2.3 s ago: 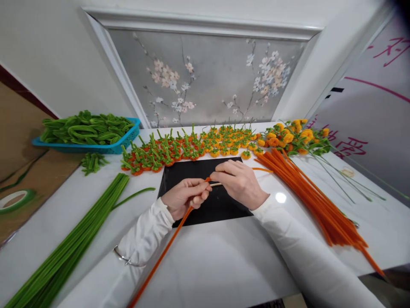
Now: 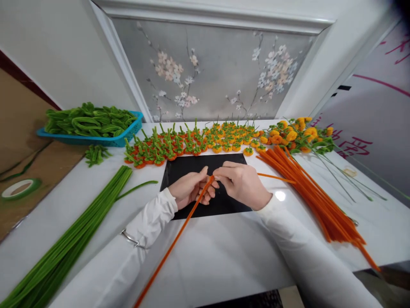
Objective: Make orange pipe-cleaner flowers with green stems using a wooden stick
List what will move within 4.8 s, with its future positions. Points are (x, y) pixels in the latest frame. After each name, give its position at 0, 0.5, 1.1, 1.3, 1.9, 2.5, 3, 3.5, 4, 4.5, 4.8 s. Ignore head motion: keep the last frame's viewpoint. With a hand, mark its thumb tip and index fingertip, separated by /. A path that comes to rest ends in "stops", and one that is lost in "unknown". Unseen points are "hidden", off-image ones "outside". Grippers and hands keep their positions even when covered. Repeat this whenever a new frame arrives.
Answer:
orange pipe cleaner: (212, 179) (215, 180) (212, 178) (211, 179) (213, 178) (235, 166) (244, 174) (265, 174) (272, 173) (251, 176) (247, 179)
left hand: (210, 167)/(217, 185) (215, 182)/(214, 190) (207, 179)/(213, 184) (208, 180)/(212, 186) (206, 180)/(211, 180) (196, 173)/(199, 173) (201, 173)/(203, 166) (214, 178)/(214, 177) (203, 178)/(207, 180) (198, 173)/(211, 198) (206, 190)/(209, 202)
right hand: (221, 174)/(218, 183) (223, 179)/(222, 187) (218, 175)/(214, 175) (216, 177)/(211, 173) (217, 176)/(217, 182) (259, 158)/(256, 162) (222, 171)/(215, 171) (236, 161)/(226, 158) (242, 157)/(231, 154) (222, 175)/(213, 179) (217, 180)/(208, 185)

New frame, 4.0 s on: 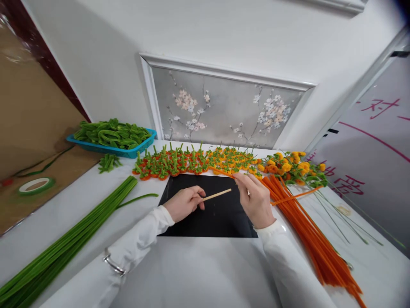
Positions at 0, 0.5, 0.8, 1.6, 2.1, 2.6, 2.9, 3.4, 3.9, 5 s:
orange pipe cleaner: (266, 200) (248, 201) (244, 203) (243, 207) (248, 204) (249, 202) (248, 205) (249, 212) (243, 208) (236, 209)
wooden stick: (215, 196) (209, 206) (210, 201) (204, 186) (206, 196) (210, 212) (223, 229) (216, 199) (204, 206) (202, 204)
left hand: (204, 196)/(207, 199) (201, 191)/(209, 217) (206, 208)/(207, 221) (201, 197)/(204, 197) (200, 204)/(201, 215) (204, 213)/(201, 217) (209, 216)/(204, 221) (202, 203)/(206, 205) (201, 203)/(204, 206) (198, 199)/(200, 200)
right hand: (241, 181)/(232, 178) (221, 196)/(213, 199) (217, 200)/(207, 204) (207, 212)/(205, 215) (214, 208)/(212, 213) (211, 204)/(209, 206) (216, 203)/(221, 212) (213, 212)/(221, 222) (209, 207)/(211, 210) (210, 210)/(210, 216)

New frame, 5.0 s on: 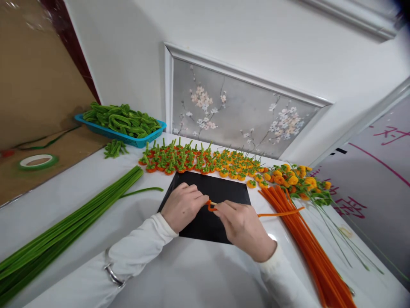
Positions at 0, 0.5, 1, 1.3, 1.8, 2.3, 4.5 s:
orange pipe cleaner: (247, 214) (243, 213) (243, 214) (225, 201) (221, 205) (215, 210) (219, 208)
wooden stick: (215, 204) (233, 213) (217, 202) (225, 212) (228, 207) (218, 201) (224, 211)
left hand: (206, 198)/(208, 200) (211, 201)/(217, 201) (204, 194)/(208, 195) (207, 198)/(213, 199) (207, 197)/(212, 195) (202, 193)/(207, 193) (215, 216)/(210, 220)
right hand: (220, 211)/(218, 217) (225, 204)/(226, 214) (217, 212)/(216, 219) (227, 199)/(221, 201) (219, 206)/(220, 217) (218, 213)/(219, 221) (225, 201)/(223, 210)

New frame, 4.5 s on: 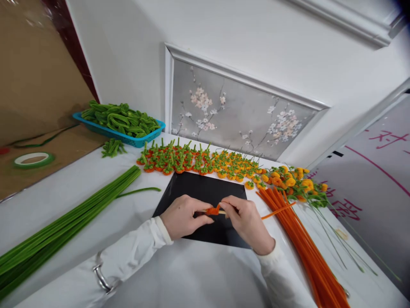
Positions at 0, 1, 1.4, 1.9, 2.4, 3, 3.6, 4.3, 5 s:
wooden stick: (222, 212) (225, 211) (218, 203) (224, 219) (224, 209) (215, 209) (226, 226) (220, 198) (222, 215)
left hand: (212, 218)/(207, 221) (210, 212)/(216, 207) (203, 203)/(210, 203) (209, 214)/(215, 217) (209, 208)/(218, 204) (206, 208)/(213, 207) (210, 219)/(214, 223) (204, 200)/(214, 195) (206, 207)/(214, 211)
right hand: (223, 203)/(221, 211) (215, 214)/(216, 225) (214, 222)/(219, 232) (222, 203)/(221, 209) (216, 216)/(217, 228) (223, 206)/(217, 210) (221, 201)/(226, 213) (216, 218)/(225, 230) (222, 205)/(219, 207)

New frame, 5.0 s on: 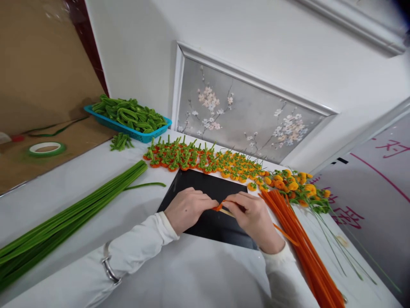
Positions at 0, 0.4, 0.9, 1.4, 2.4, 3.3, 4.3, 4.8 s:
wooden stick: (225, 212) (233, 219) (222, 195) (224, 201) (228, 216) (229, 207) (220, 192) (223, 199)
left hand: (210, 204)/(218, 208) (216, 209)/(224, 208) (209, 200)/(219, 200) (214, 205)/(222, 209) (218, 213)/(217, 211) (217, 207)/(223, 207) (212, 200)/(214, 201) (211, 202)/(214, 203)
right hand: (226, 202)/(224, 205) (225, 208)/(228, 219) (224, 208)/(220, 212) (228, 200)/(223, 200) (224, 209)/(227, 220) (223, 208)/(224, 217) (227, 208)/(222, 211) (220, 202)/(217, 205)

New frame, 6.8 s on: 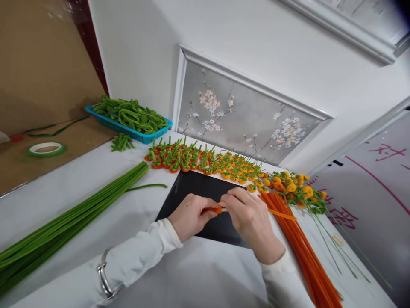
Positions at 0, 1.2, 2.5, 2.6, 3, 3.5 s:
wooden stick: (224, 210) (226, 195) (232, 211) (230, 207) (223, 202) (229, 211)
left hand: (216, 211)/(221, 217) (223, 202)/(224, 206) (220, 211)/(228, 204) (219, 208)/(227, 206) (213, 204)/(221, 203) (217, 212)/(224, 210)
right hand: (225, 201)/(222, 204) (229, 212)/(227, 220) (226, 212)/(227, 223) (225, 214)/(226, 226) (229, 220)/(231, 233) (233, 200)/(229, 204)

